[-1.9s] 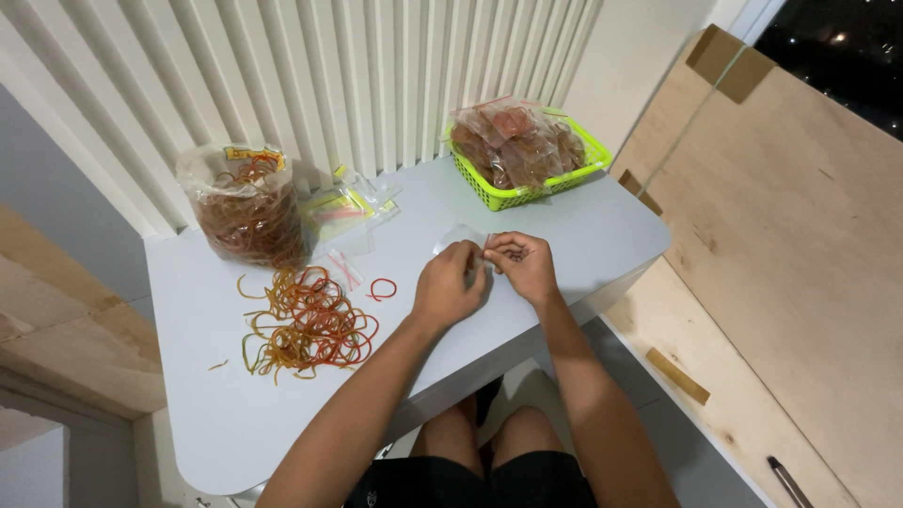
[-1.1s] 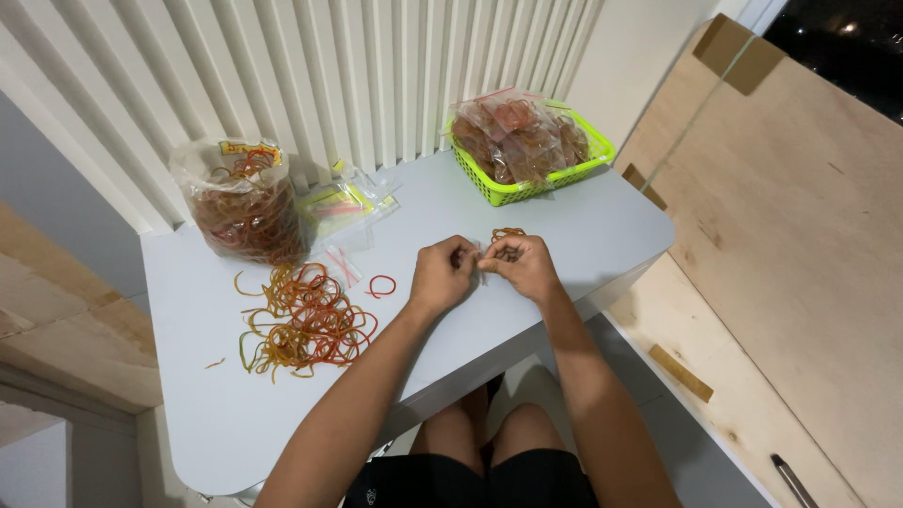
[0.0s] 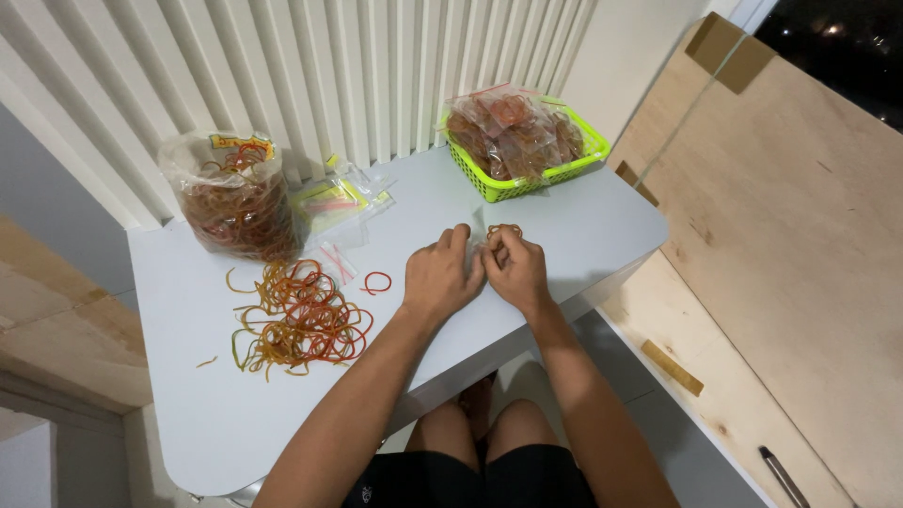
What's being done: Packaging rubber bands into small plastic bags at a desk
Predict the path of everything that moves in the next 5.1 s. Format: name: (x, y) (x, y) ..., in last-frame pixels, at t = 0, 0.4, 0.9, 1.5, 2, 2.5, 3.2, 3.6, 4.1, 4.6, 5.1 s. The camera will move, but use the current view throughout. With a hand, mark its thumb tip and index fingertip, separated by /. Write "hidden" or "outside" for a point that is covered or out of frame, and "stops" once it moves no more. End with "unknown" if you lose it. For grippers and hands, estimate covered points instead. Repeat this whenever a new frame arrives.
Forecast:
small bunch of rubber bands: (505, 230) (507, 231) (508, 233) (510, 235) (500, 236) (497, 236) (499, 240) (488, 253) (486, 260) (485, 263) (486, 272)
left hand: (473, 260)/(464, 241) (474, 262)/(478, 233) (486, 270)/(490, 229) (461, 251)/(456, 207) (456, 257)/(456, 208) (462, 260)/(455, 210) (462, 260)/(454, 212) (469, 266)/(462, 215) (476, 271)/(468, 220) (468, 276)/(464, 209) (490, 273)/(483, 220)
right hand: (485, 250)/(492, 248) (493, 245)/(496, 239) (490, 253)/(491, 235) (516, 238)/(517, 231) (519, 223)/(519, 217) (513, 224)/(513, 222) (519, 233)/(516, 226) (491, 241)/(495, 234) (492, 239)/(498, 229) (490, 246)/(496, 232) (488, 248)/(496, 238)

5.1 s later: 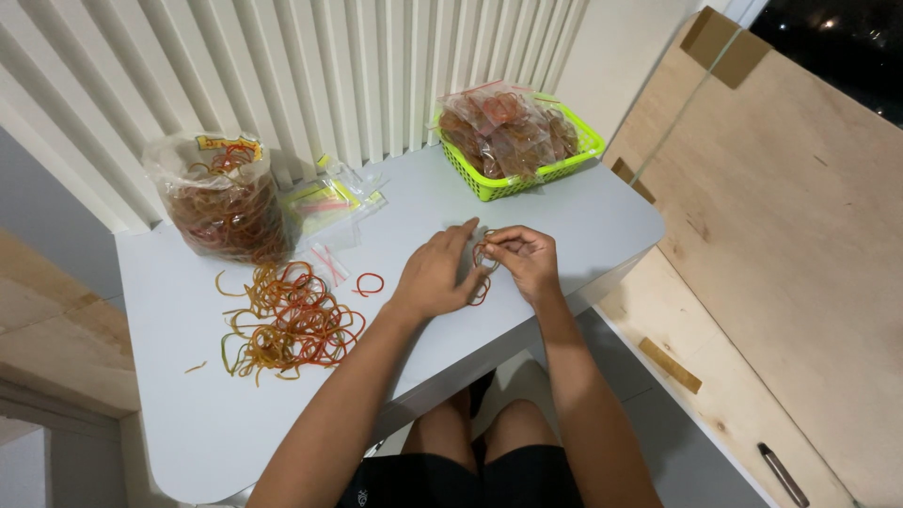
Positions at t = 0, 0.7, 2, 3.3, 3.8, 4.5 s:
small clear zip bag: (473, 237) (482, 242) (483, 260) (465, 242) (486, 255) (461, 239)
small bunch of rubber bands: (481, 272) (482, 279) (491, 248) (489, 241) stops
left hand: (485, 273)/(478, 220) (480, 256)/(487, 229) (483, 268)/(486, 249) (466, 253)/(456, 250) (482, 271)/(491, 254) (453, 253)/(450, 245)
right hand: (483, 248)/(491, 237) (479, 251)/(486, 238) (490, 254)/(498, 259) (467, 252)/(469, 245) (482, 251)/(486, 240) (463, 261)/(469, 244)

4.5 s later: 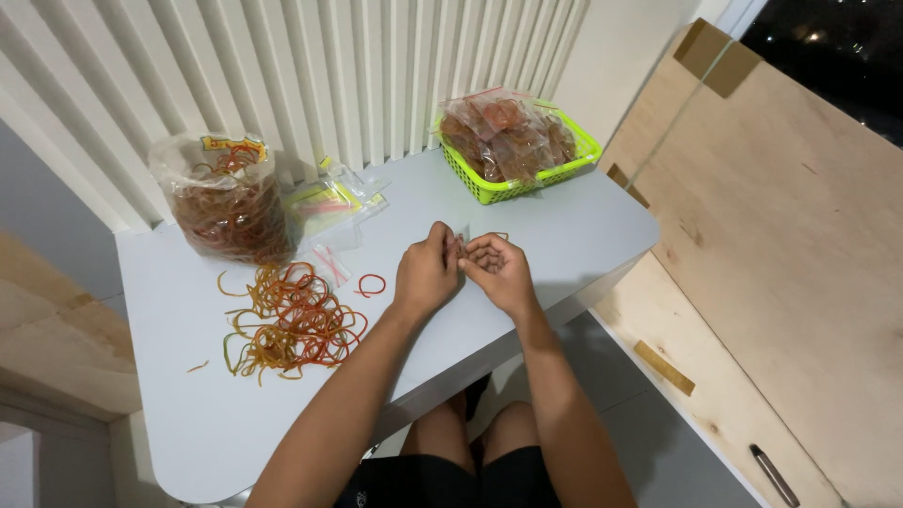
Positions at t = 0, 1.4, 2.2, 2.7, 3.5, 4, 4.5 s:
small clear zip bag: (461, 240) (448, 237) (476, 242) (473, 247) (477, 247) (476, 249) (487, 250)
left hand: (453, 253)/(451, 246) (439, 250)/(433, 235) (475, 267)/(480, 251) (465, 261)/(463, 254) (472, 265)/(473, 252) (478, 273)/(484, 257) (479, 274)/(475, 257)
right hand: (463, 261)/(469, 246) (476, 256)/(473, 257) (481, 255)/(483, 250) (474, 258)/(479, 252) (477, 253)/(481, 245) (485, 256)/(494, 253) (489, 246)/(493, 255)

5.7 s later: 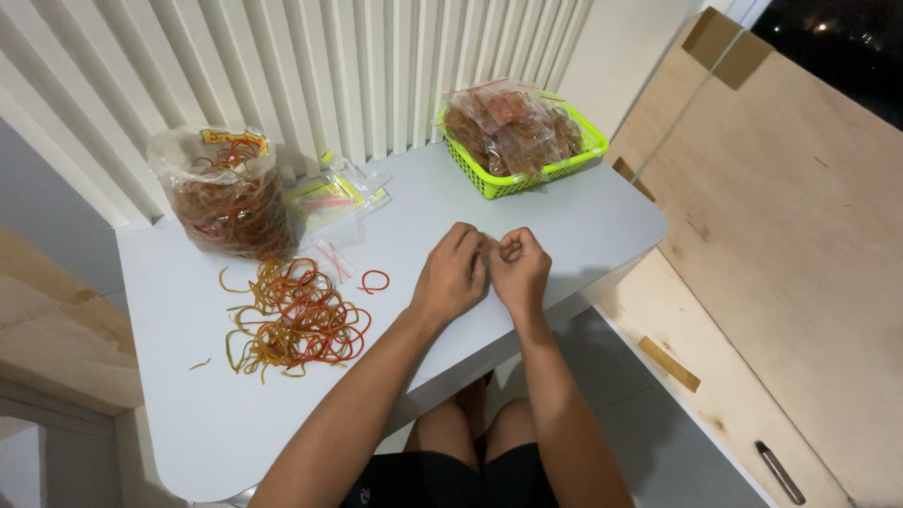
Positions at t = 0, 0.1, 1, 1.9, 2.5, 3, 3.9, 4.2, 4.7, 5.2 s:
small clear zip bag: (488, 248) (491, 251) (476, 247) (475, 259) (473, 261) (467, 260) (465, 268) stops
small bunch of rubber bands: hidden hidden (474, 253) (473, 263) (470, 272) (466, 265) (462, 275) stops
left hand: (477, 258)/(484, 251) (480, 260)/(490, 251) (466, 230)/(466, 237) (472, 235)/(467, 239) (462, 229)/(466, 238) (456, 227)/(458, 237) (473, 245)/(472, 241) (474, 245)/(473, 243) stops
right hand: (498, 250)/(502, 249) (500, 253)/(506, 255) (483, 253)/(486, 240) (483, 251)/(478, 252) (485, 248)/(488, 241) (487, 247)/(489, 240) (486, 251)/(496, 233) (485, 252)/(494, 233) stops

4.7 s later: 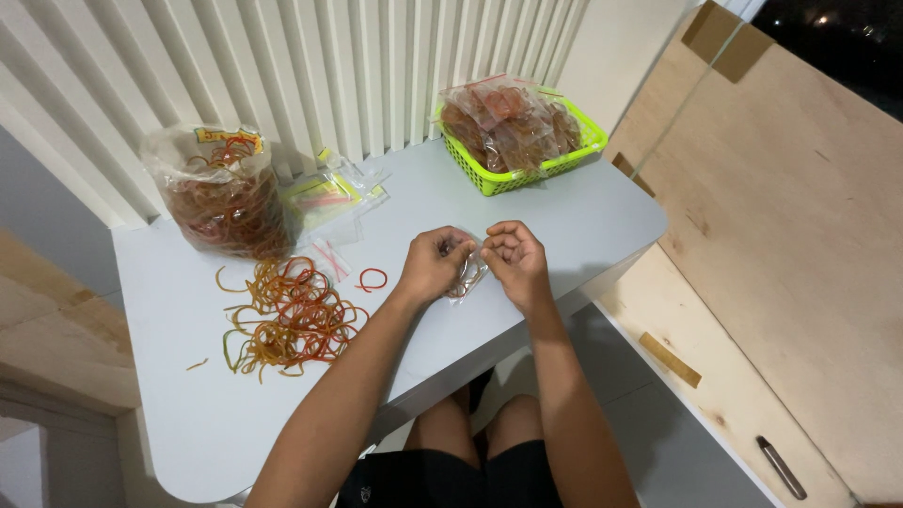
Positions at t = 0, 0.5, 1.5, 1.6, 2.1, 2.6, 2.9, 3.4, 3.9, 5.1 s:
small clear zip bag: (466, 270) (465, 268) (467, 275) (465, 268) (464, 267) (459, 250) (474, 244) (496, 223) (575, 163) (564, 124)
small bunch of rubber bands: (463, 277) (463, 277) (464, 282) (462, 280) (462, 276) (454, 257) (470, 251) (497, 229) (579, 175) hidden
left hand: (474, 245)/(474, 244) (475, 246)/(476, 245) (476, 247)/(477, 244) (473, 247)/(472, 244) (466, 243)/(474, 247) (443, 216)/(457, 217) (445, 215)/(459, 211) (437, 221)/(449, 216) (446, 233)/(458, 226) (483, 271)/(488, 271)
right hand: (481, 252)/(489, 231) (480, 254)/(486, 231) (478, 256)/(489, 237) (480, 255)/(491, 236) (477, 257)/(484, 232) (478, 246)/(488, 232) (459, 262)/(467, 254) (506, 232)/(517, 224) (590, 172)/(594, 158) (451, 210)/(437, 195)

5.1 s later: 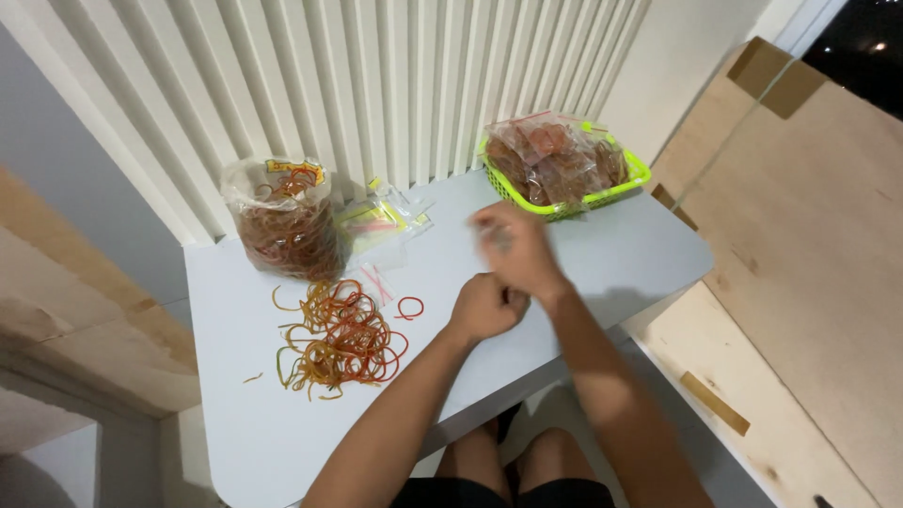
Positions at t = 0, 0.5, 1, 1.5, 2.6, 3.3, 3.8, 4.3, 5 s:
small clear zip bag: (372, 286) (368, 286) (474, 222) (498, 262) (504, 268) (501, 267) (491, 260) (489, 256) (506, 248)
yellow-printed pack of empty zip bags: (378, 222) (378, 222) (378, 222) (378, 222) (403, 222) (393, 216) stops
left hand: (517, 299)/(522, 299) (524, 296)/(524, 298) (520, 292)/(523, 296) (496, 265)/(493, 251) (444, 275)/(426, 254) (464, 275)/(442, 241) (490, 272)/(482, 229) (465, 250)/(468, 253) (495, 269)/(493, 251)
right hand: (489, 239)/(476, 224) (375, 275)/(374, 269) (484, 210)/(489, 205) (516, 266)/(519, 257) (515, 260)/(514, 248) (510, 257)/(519, 258) (494, 272)/(499, 257) (510, 257)/(507, 248) (500, 261)/(506, 256)

